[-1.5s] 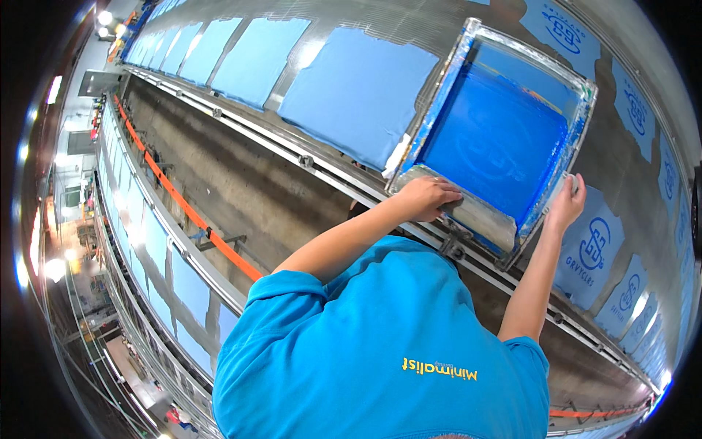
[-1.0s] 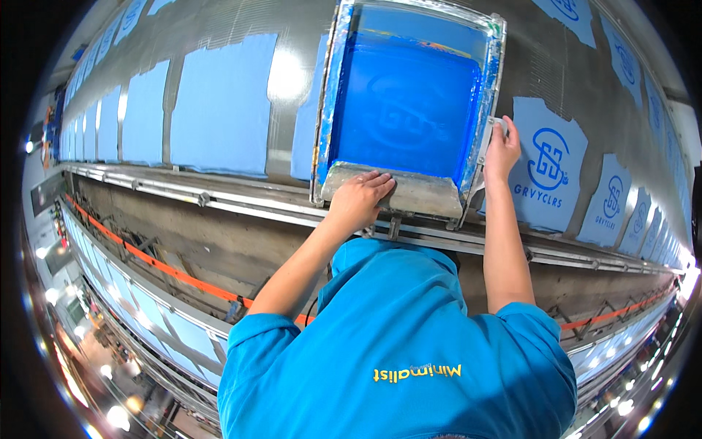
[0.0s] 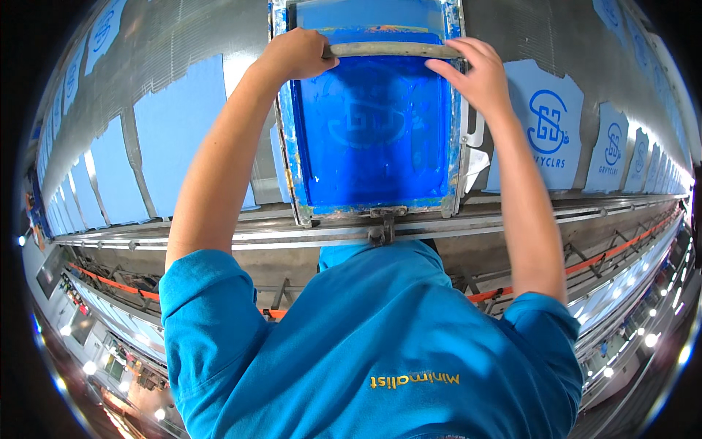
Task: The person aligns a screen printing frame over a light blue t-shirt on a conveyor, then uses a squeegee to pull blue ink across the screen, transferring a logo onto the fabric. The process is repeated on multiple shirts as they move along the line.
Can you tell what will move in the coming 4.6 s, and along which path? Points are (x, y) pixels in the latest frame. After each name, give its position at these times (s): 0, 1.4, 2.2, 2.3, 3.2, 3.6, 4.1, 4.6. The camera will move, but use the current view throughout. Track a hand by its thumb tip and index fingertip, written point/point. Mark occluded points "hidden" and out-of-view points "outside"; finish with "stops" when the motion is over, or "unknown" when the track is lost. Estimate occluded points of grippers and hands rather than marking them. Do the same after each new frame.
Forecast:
metal screen printing frame with blue mesh: (371, 104) (371, 104) (371, 104) (371, 104) (269, 113) (192, 158) (200, 155) (206, 156)
wooden squeegee: (378, 50) (371, 41) (374, 183) (371, 182) (281, 196) (216, 234) (205, 207) (186, 112)
left hand: (333, 63)/(323, 53) (337, 52)/(310, 48) (331, 197)/(326, 175) (336, 196)/(325, 171) (263, 209)/(264, 189) (205, 251)/(202, 229) (183, 220)/(190, 203) (166, 131)/(171, 117)
right hand: (435, 65)/(455, 44) (405, 52)/(424, 42) (405, 194)/(418, 178) (403, 190)/(421, 164) (361, 80)/(371, 67) (264, 124)/(281, 107) (256, 124)/(272, 104) (254, 123)/(278, 105)

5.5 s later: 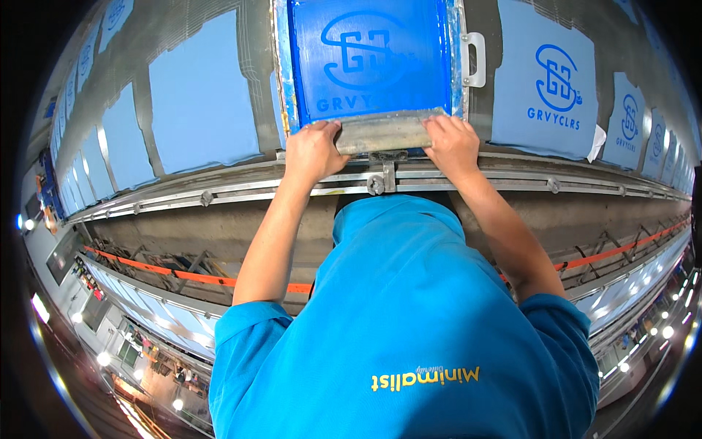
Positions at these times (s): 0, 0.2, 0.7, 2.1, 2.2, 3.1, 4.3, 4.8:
metal screen printing frame with blue mesh: (371, 57) (371, 57) (371, 57) (366, 42) (340, 38) (220, 82) (208, 89) (208, 89)
wooden squeegee: (381, 135) (379, 91) outside (368, 132) (346, 131) (201, 111) (205, 123) (196, 98)
left hand: (355, 149)/(336, 128) (355, 108)/(321, 100) (339, 7)/(310, 4) (347, 147)/(357, 123) (325, 148)/(333, 124) (184, 123)/(195, 107) (187, 138)/(184, 126) (182, 114)/(176, 112)
right hand: (424, 140)/(427, 129) (420, 99)/(432, 88) (399, 0)/outside (476, 17)/(481, 16) (454, 12)/(461, 9) (269, 51)/(285, 37) (238, 116)/(235, 112) (219, 92)/(224, 86)

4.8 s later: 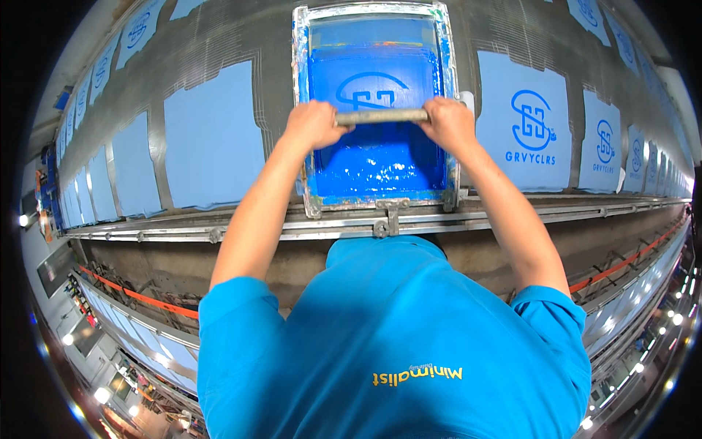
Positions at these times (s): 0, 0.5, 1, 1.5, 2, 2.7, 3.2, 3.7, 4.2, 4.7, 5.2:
metal screen printing frame with blue mesh: (375, 106) (375, 106) (375, 106) (376, 108) (306, 110) (228, 141) (226, 137) (227, 138) (230, 139) (210, 143) (210, 143)
wooden squeegee: (380, 116) (376, 56) (379, 167) (384, 182) (308, 185) (217, 178) (216, 190) (220, 182) (212, 93) (210, 95) (222, 177)
left hand: (351, 129)/(330, 125) (344, 68)/(325, 63) (347, 179)/(337, 163) (363, 195)/(368, 175) (295, 196)/(292, 180) (212, 186)/(202, 175) (210, 200)/(199, 190) (213, 192)/(208, 174) (201, 103)/(198, 93) (192, 110)/(184, 108) (203, 195)/(200, 178)
right hand: (418, 121)/(430, 117) (405, 64)/(422, 54) (422, 173)/(427, 165) (460, 98)/(471, 92) (403, 79)/(411, 72) (280, 108)/(297, 96) (278, 106)/(297, 94) (280, 107)/(299, 94) (282, 114)/(299, 101) (235, 91)/(248, 80) (251, 174)/(249, 170)

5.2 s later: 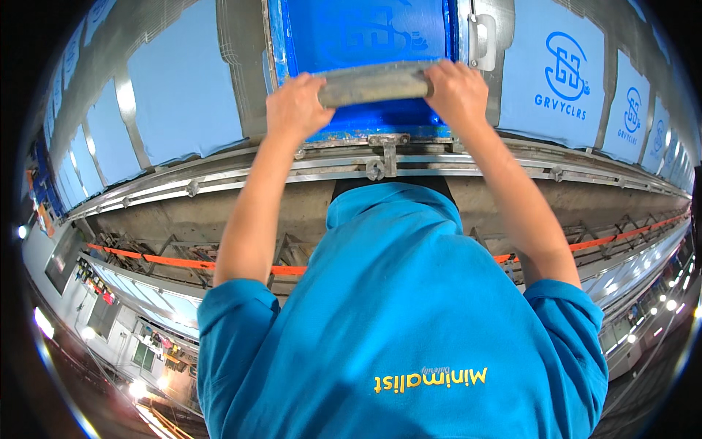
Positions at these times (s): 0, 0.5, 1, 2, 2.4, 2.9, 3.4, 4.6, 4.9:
metal screen printing frame with blue mesh: (367, 38) (367, 38) (367, 38) (371, 24) (266, 37) (181, 76) (187, 76) (169, 84) (169, 84)
wooden squeegee: (375, 85) (373, 12) outside (385, 110) (299, 119) (213, 144) (190, 59) (204, 141) (187, 77)
left hand: (327, 109)/(321, 85) (329, 25)/(313, 18) outside (352, 128)/(365, 101) (276, 141)/(290, 110) (208, 162)/(210, 136) (171, 77)/(182, 57) (190, 157)/(186, 135) (173, 97)/(166, 96)
right hand: (427, 86)/(432, 81) (425, 19)/(439, 14) outside (471, 15)/(480, 14) outside (284, 20)/(297, 9) (267, 30)/(284, 16) (229, 137)/(225, 126) (206, 74)/(220, 60)

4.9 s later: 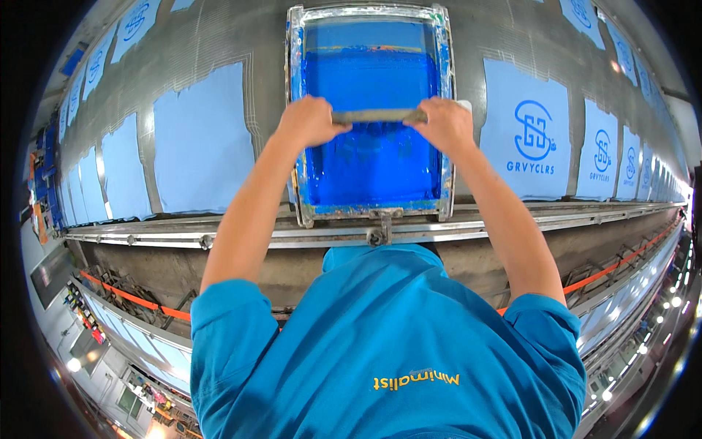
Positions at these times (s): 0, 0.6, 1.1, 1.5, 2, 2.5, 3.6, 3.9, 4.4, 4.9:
metal screen printing frame with blue mesh: (371, 110) (371, 110) (371, 110) (367, 114) (265, 120) (203, 125) stops
wooden squeegee: (375, 116) (375, 74) (374, 191) (375, 185) (288, 193) (226, 200) (217, 72) (220, 136) (215, 146) (219, 64)
left hand: (347, 131)/(323, 126) (346, 84)/(324, 76) (342, 209)/(333, 184) (362, 202)/(371, 178) (277, 207)/(287, 181) (223, 215)/(225, 196) (196, 92)/(189, 86) (200, 153)/(193, 144) (197, 163)/(185, 159) (196, 81)/(184, 80)
right hand: (407, 124)/(424, 116) (401, 80)/(419, 71) (402, 201)/(415, 192) (456, 90)/(459, 86) (375, 82)/(387, 73) (303, 94)/(321, 80) (240, 73)/(258, 57) (252, 132)/(253, 123) (242, 145)/(250, 135) (238, 67)/(259, 53)

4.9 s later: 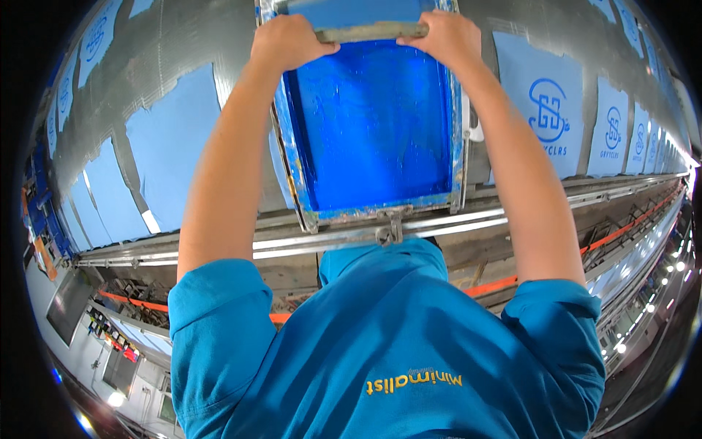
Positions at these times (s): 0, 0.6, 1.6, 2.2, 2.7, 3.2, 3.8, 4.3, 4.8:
metal screen printing frame with blue mesh: (367, 108) (367, 108) (229, 130) (193, 143) (173, 163) stops
wooden squeegee: (371, 33) (382, 186) (250, 215) (185, 172) (177, 106) (187, 148) (180, 159) (171, 104) (207, 215)
left hand: (336, 46)/(301, 42) (346, 210)/(334, 185) (241, 229)/(247, 206) (177, 183)/(182, 166) (155, 133)/(153, 127) (168, 167)/(163, 155) (166, 177)/(160, 174) (153, 129)/(149, 125) (188, 228)/(182, 212)
right hand: (400, 43)/(424, 33) (417, 191)/(428, 182) (324, 90)/(335, 79) (253, 110)/(264, 95) (196, 110)/(213, 80) (215, 142)/(216, 131) (203, 158)/(210, 148) (192, 105)/(206, 88) (235, 214)/(232, 206)

